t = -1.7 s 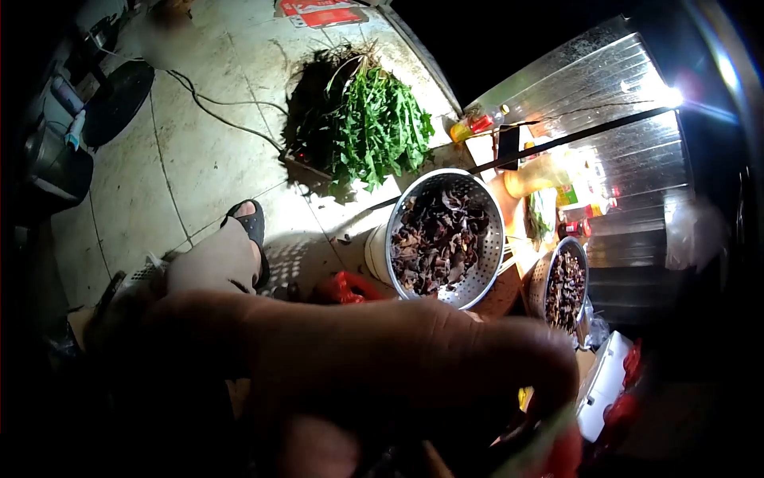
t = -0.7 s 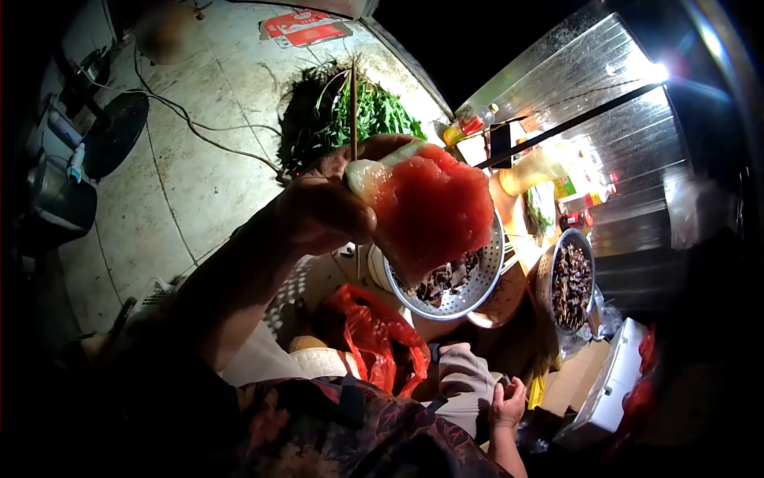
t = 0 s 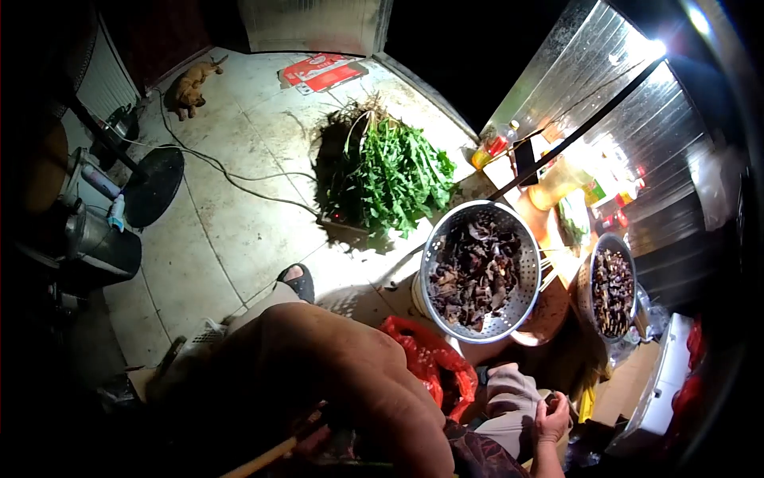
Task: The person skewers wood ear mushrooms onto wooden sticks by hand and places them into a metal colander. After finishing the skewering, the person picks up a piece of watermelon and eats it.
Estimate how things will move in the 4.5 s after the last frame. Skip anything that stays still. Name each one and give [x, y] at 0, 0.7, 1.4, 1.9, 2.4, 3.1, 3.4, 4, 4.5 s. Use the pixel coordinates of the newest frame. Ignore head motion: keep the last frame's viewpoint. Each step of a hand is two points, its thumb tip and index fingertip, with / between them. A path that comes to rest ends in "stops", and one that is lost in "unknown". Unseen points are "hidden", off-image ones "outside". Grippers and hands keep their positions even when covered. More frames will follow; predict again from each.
watermelon piece: hidden hidden [350, 192] [352, 192] [349, 181] [317, 428] [327, 417] [343, 242] [361, 406]
wooden skewer: [281, 449] [160, 464] [269, 168] [291, 175] [282, 165] [223, 400] [226, 368] [273, 178] [251, 350]
left hand: outside/[444, 471] outside [324, 261]/[363, 127] [332, 252]/[357, 123] [333, 238]/[345, 119] [326, 455]/[431, 380] outside/[430, 410] [312, 225]/[355, 205] [317, 315]/[340, 290]

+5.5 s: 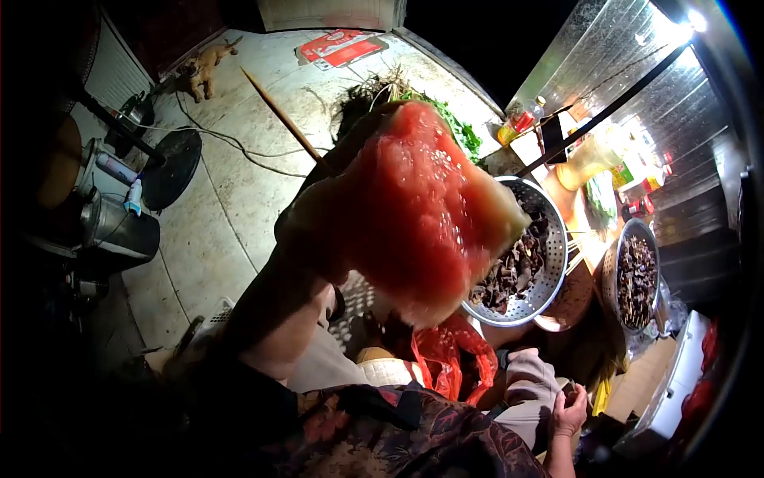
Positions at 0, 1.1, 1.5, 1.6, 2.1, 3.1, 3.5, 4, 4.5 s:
watermelon piece: [408, 212] hidden hidden hidden [456, 222] [399, 164] [424, 207] [471, 292] [523, 406]
wooden skewer: [304, 143] [495, 373] [493, 385] [478, 368] [393, 272] [294, 151] [445, 335] [450, 339] [428, 270]
left hand: [450, 214]/[439, 220] outside outside outside [447, 207]/[450, 146] [403, 220]/[380, 97] outside outside [448, 462]/[503, 378]

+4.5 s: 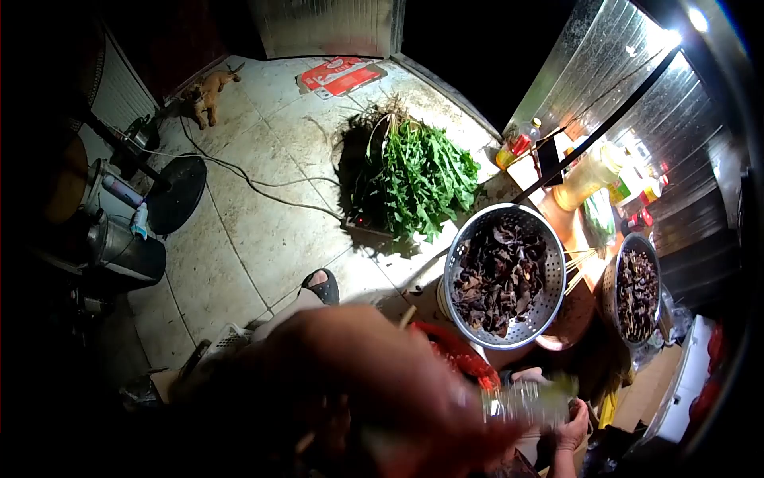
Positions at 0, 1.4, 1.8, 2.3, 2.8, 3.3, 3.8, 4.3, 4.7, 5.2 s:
watermelon piece: [483, 428] [317, 148] [346, 161] [380, 205] [427, 392] hidden hidden hidden [441, 260] [439, 243]
wooden skewer: [406, 319] [267, 169] [269, 169] [281, 202] [233, 439] [383, 396] [437, 395] [468, 361] [416, 257] [380, 189]
left hand: [422, 470]/[465, 405] [317, 195]/[309, 120] [354, 223]/[320, 113] [397, 283]/[364, 136] [313, 428]/[421, 329] unknown

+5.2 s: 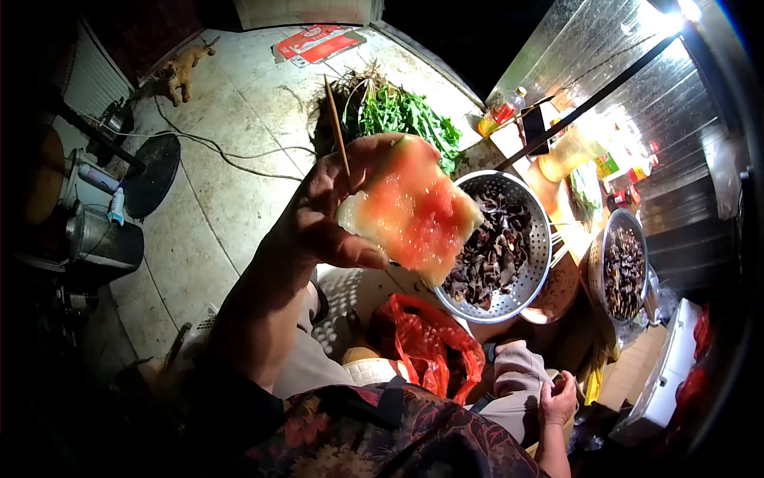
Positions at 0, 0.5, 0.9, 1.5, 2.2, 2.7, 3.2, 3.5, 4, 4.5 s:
watermelon piece: [413, 209] [410, 278] hidden hidden [443, 321] [456, 243] [528, 345] [584, 441] [430, 279] [436, 282]
wooden skewer: [341, 146] [323, 176] [327, 460] [351, 345] [382, 208] [333, 184] [263, 314] [207, 470] [352, 162] [310, 429]
left hand: [379, 273]/[422, 143] [345, 313]/[469, 183] outside outside/[554, 470] [357, 385]/[502, 236] [439, 321]/[448, 154] outside outside/[535, 471] [373, 291]/[477, 181] outside/[621, 464]

